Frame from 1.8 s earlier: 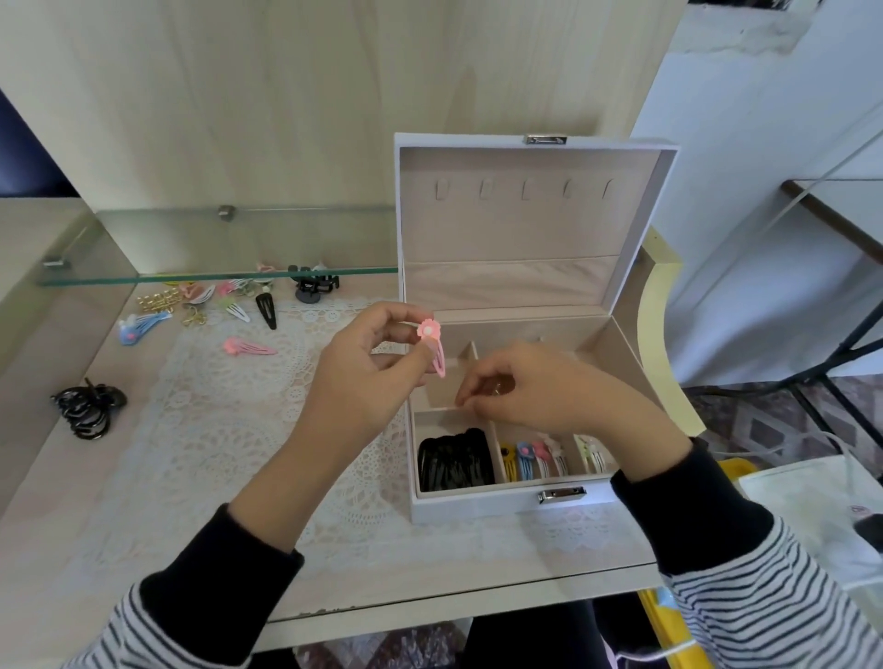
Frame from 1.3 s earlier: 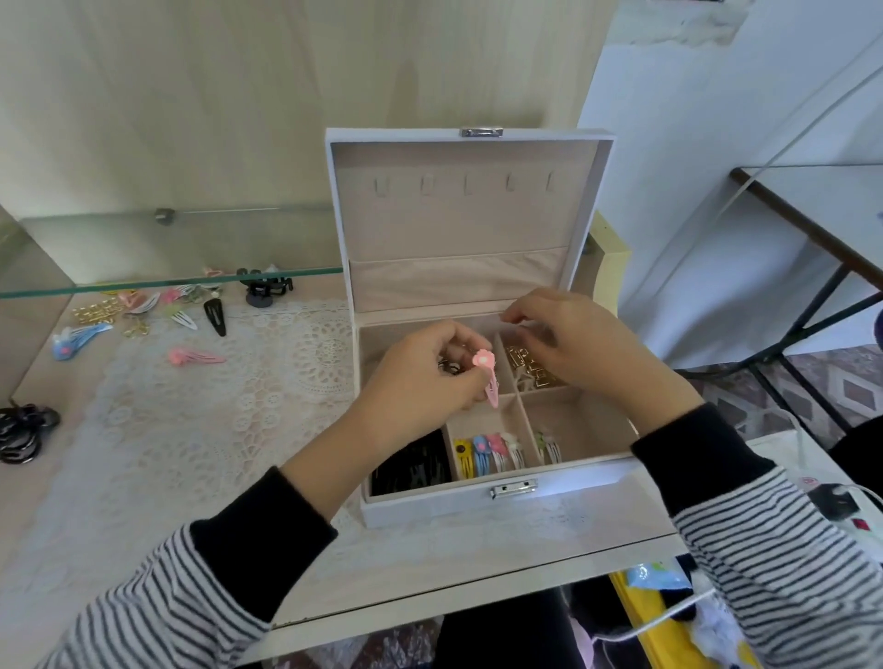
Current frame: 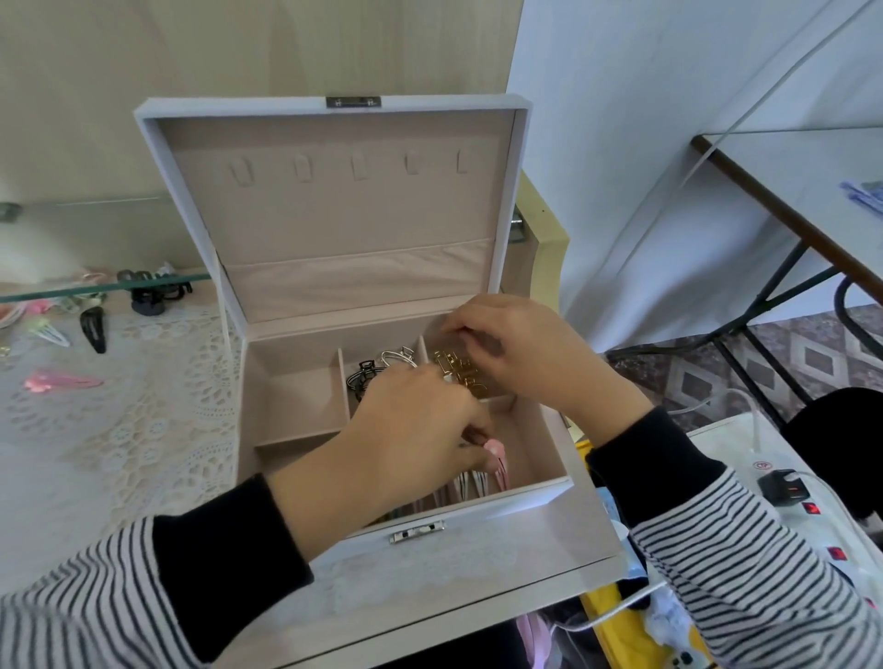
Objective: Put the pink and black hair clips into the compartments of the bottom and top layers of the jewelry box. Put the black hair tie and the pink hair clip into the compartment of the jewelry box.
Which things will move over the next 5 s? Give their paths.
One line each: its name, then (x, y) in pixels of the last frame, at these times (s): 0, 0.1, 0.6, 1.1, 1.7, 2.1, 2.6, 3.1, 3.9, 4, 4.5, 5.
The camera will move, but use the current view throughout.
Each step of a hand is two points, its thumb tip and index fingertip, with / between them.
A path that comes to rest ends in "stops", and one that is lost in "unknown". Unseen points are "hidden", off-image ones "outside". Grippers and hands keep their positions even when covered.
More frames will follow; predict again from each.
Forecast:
pink flower snap clip: (59, 382) (59, 382) (59, 382) (59, 382) (59, 382) (59, 382) (37, 383) (59, 401) (202, 387) (223, 385) (339, 373) (429, 399)
large rounded black claw clip: outside outside outside outside outside outside outside outside outside outside (229, 352) (317, 378)
left hand: (517, 443)/(511, 414) (515, 443)/(507, 413) (411, 398)/(412, 379) (261, 393)/(259, 357) outside outside outside outside outside outside (240, 321)/(245, 320) (302, 350)/(299, 353)
right hand: (467, 336)/(448, 332) (469, 335)/(447, 333) (453, 345)/(437, 334) (313, 367)/(324, 347) (46, 423)/(53, 379) (38, 420)/(38, 356) (44, 415)/(32, 366) (52, 408)/(55, 388) (29, 413)/(44, 391) (4, 402)/(12, 371) (319, 338)/(305, 342) (418, 377)/(413, 378)

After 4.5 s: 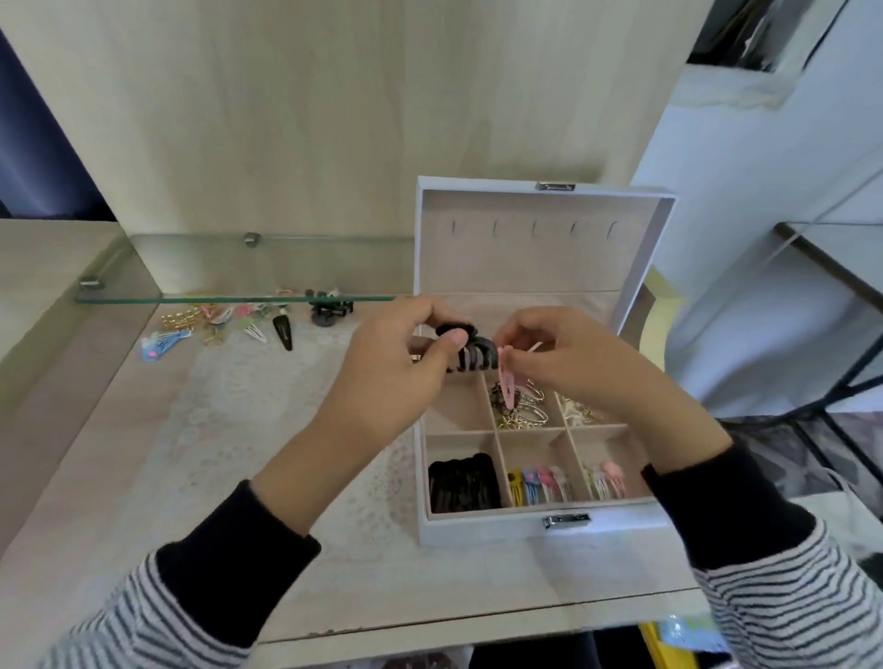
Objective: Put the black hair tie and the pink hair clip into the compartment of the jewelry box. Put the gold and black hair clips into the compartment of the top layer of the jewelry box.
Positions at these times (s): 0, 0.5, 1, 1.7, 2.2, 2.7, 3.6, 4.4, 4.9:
pink flower snap clip: (506, 382) (567, 415) (615, 452) (633, 481) stops
large rounded black claw clip: (466, 349) (482, 386) (475, 397) (467, 422) (471, 424) (465, 421) (453, 417) stops
small gold hair clip: (212, 338) (212, 338) (212, 338) (212, 338) (212, 338) (212, 338) (212, 338) (217, 339) (217, 364)
black snap hair clip: (283, 330) (283, 330) (283, 330) (283, 330) (283, 330) (283, 330) (283, 330) (282, 328) (299, 357)
left hand: (457, 330)/(470, 329) (468, 363)/(463, 365) (444, 371)/(450, 377) (441, 387)/(449, 392) (451, 391)/(457, 386) (479, 363)/(486, 364) (247, 401)/(238, 366) (221, 362)/(208, 333) (223, 368)/(211, 368)
right hand: (498, 352)/(490, 353) (564, 394)/(558, 395) (612, 440)/(603, 442) (600, 436)/(602, 428) (613, 426)/(616, 429) (549, 378)/(546, 380) (309, 379)/(319, 350) (274, 363)/(285, 331) (282, 356)/(306, 342)

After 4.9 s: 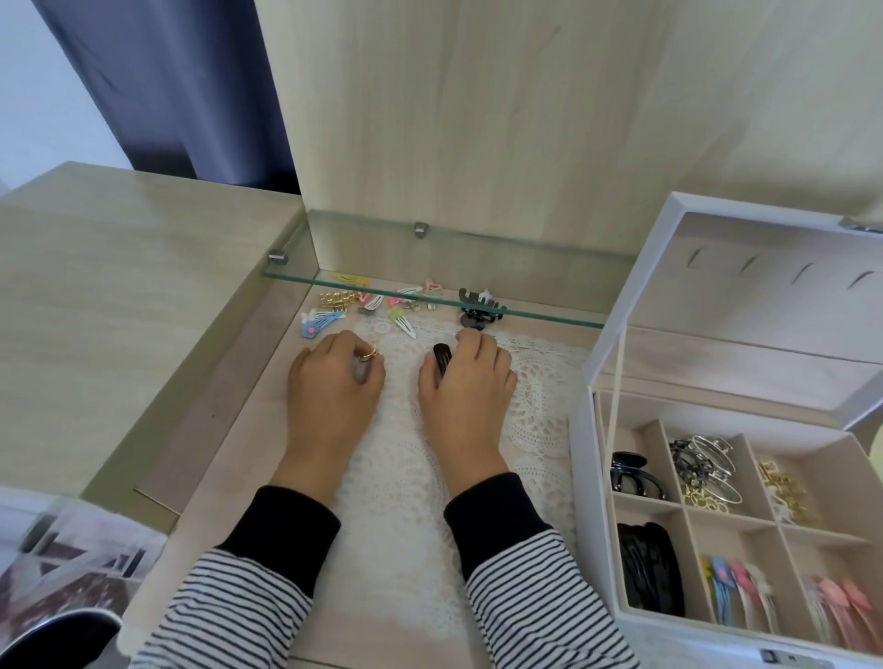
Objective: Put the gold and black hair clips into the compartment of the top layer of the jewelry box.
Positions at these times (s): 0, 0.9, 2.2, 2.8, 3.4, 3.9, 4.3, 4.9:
small gold hair clip: (367, 353) (383, 353) (778, 469) (793, 489) hidden hidden hidden hidden
black snap hair clip: (443, 359) (433, 365) (818, 411) (842, 409) (776, 420) (643, 497) (615, 527) (604, 543)
left hand: (375, 359)/(364, 357) (382, 361)/(386, 344) (781, 457)/(777, 451) (797, 446)/(806, 436) (675, 418)/(700, 398) (611, 416)/(624, 351) (577, 396)/(573, 333) (575, 398)/(578, 338)
right hand: (432, 357)/(457, 347) (440, 374)/(439, 351) (831, 406)/(847, 392) (860, 400)/(881, 390) (796, 407)/(806, 390) (667, 474)/(656, 465) (626, 516)/(617, 514) (604, 510)/(599, 513)

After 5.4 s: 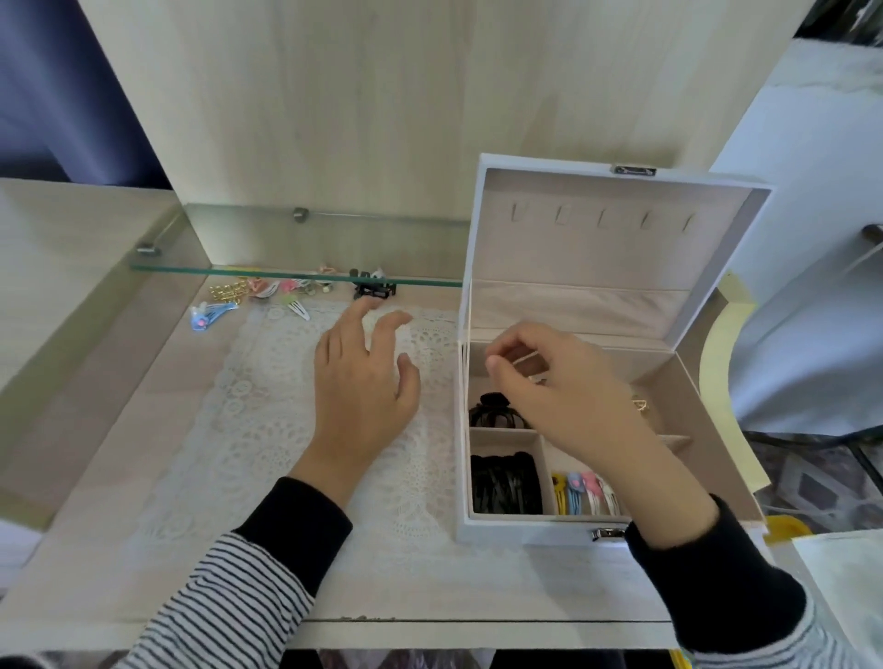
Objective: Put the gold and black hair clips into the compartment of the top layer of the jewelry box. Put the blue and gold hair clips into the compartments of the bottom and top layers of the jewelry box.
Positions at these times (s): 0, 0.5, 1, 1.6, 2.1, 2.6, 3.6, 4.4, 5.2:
blue flower snap clip: (211, 314) (211, 314) (211, 314) (236, 316) (247, 332) (258, 336) (452, 293) (653, 463) (642, 497)
white snap clip with green flower: (297, 306) (297, 306) (297, 306) (297, 303) (299, 326) (353, 332) (529, 351) (677, 470) (665, 500)
left hand: (397, 358)/(399, 320) (300, 375)/(284, 348) (252, 344)/(210, 309) (226, 343)/(227, 326) (244, 338)/(235, 321) (253, 342)/(254, 333) (446, 292)/(460, 274) (667, 450)/(657, 441) (653, 460)/(631, 452)
right hand: (492, 356)/(484, 360) (352, 361)/(363, 323) (306, 354)/(334, 317) (299, 335)/(308, 300) (298, 335)/(307, 307) (312, 360)/(303, 347) (521, 336)/(521, 326) (668, 449)/(660, 442) (653, 443)/(639, 438)

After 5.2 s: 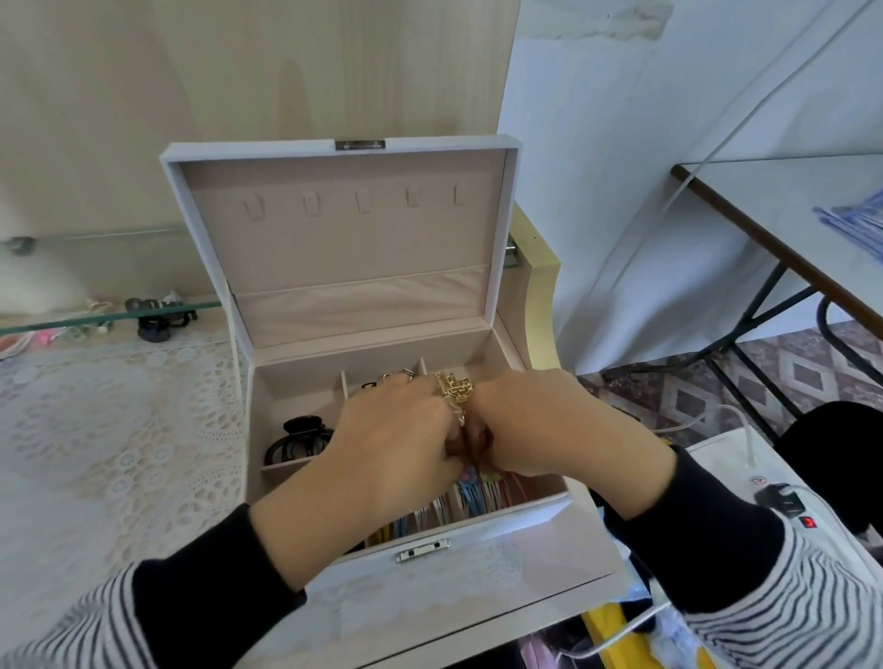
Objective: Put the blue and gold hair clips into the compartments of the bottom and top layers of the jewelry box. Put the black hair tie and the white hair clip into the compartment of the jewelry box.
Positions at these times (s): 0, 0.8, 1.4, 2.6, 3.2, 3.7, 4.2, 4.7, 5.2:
black openwork claw clip: (161, 319) (161, 319) (161, 319) (145, 318) (139, 349) (132, 346) (119, 381) (30, 379) (258, 332)
white snap clip with gray decoration: (10, 348) (10, 348) (10, 348) (6, 347) (15, 359) (44, 370) (48, 393) (89, 380) (198, 360)
left hand: (472, 451)/(456, 445) (361, 392)/(365, 363) (76, 432)/(86, 397) (0, 410)/outside (7, 405)/(6, 378) (32, 395)/(47, 374) (43, 400)/(52, 387) (51, 377)/(78, 370) (165, 321)/(175, 323)
right hand: (472, 432)/(464, 427) (406, 360)/(402, 358) (55, 438)/(65, 373) (123, 359)/(146, 293) (129, 365)/(156, 350) (132, 372)/(152, 348) (150, 387)/(173, 349) (63, 393)/(78, 386) (288, 347)/(283, 332)

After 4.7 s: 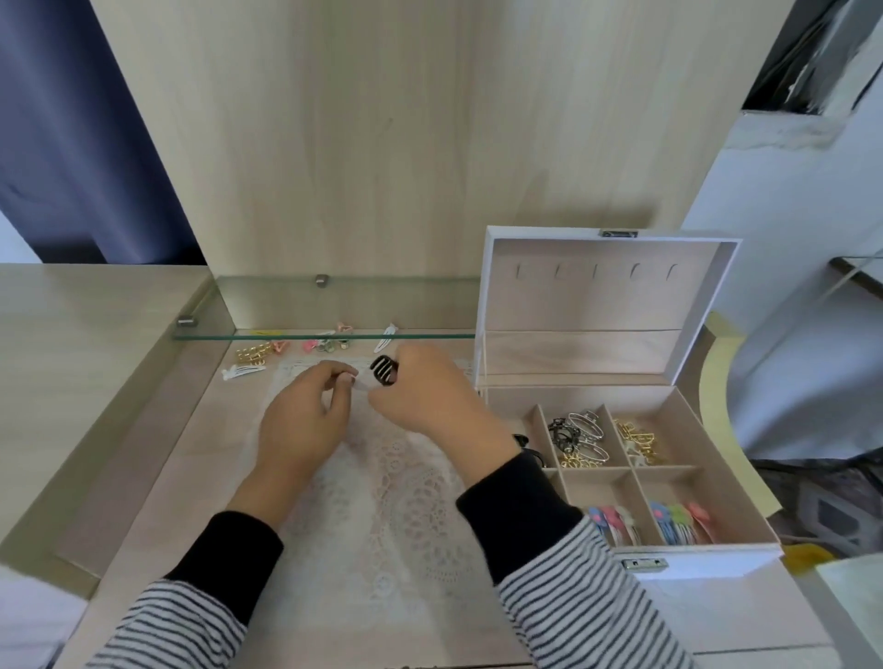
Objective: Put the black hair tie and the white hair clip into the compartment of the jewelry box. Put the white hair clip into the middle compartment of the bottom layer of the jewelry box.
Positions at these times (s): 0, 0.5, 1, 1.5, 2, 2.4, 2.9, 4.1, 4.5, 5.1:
black openwork claw clip: (386, 370) (537, 359) (521, 392) (519, 421) stops
white snap clip with gray decoration: (359, 381) (470, 375) (503, 409) (500, 413) (522, 413) (595, 485) (604, 526) (593, 528) stops
left hand: (343, 374)/(354, 372) (455, 344)/(459, 346) (492, 377)/(502, 378) (491, 381)/(499, 383) (517, 385)/(526, 386) (604, 454)/(600, 459) (627, 489)/(607, 490) (503, 410)/(504, 370) (376, 415)/(361, 379) (301, 407)/(261, 377)
right hand: (380, 384)/(394, 381) (536, 375)/(530, 364) (519, 405)/(515, 379) (531, 417)/(510, 399) (553, 406)/(531, 397) (601, 394)/(581, 387) (600, 407)/(580, 398) (555, 380)/(549, 366) (400, 393)/(399, 358) (342, 400)/(379, 364)

